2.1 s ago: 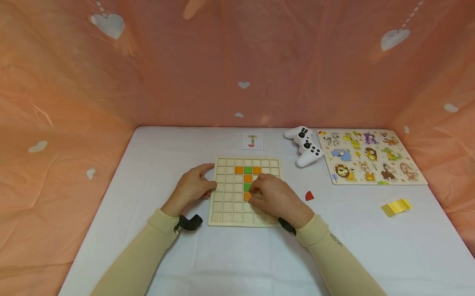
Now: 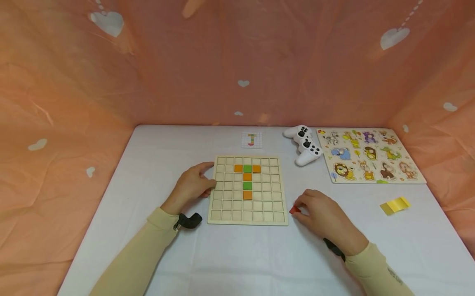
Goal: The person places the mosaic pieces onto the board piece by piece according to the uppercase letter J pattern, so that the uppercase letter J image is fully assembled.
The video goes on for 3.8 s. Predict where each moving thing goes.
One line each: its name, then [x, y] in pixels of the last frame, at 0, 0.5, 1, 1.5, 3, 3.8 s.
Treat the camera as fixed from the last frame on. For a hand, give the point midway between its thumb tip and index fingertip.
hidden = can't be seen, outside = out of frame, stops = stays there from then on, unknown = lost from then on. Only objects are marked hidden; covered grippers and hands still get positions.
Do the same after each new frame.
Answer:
red quarter-circle mosaic tile: [294, 210] [283, 203] [254, 200] [247, 204] stops
right hand: [291, 213] [282, 207] [251, 203] [245, 208] [246, 207] [248, 205]

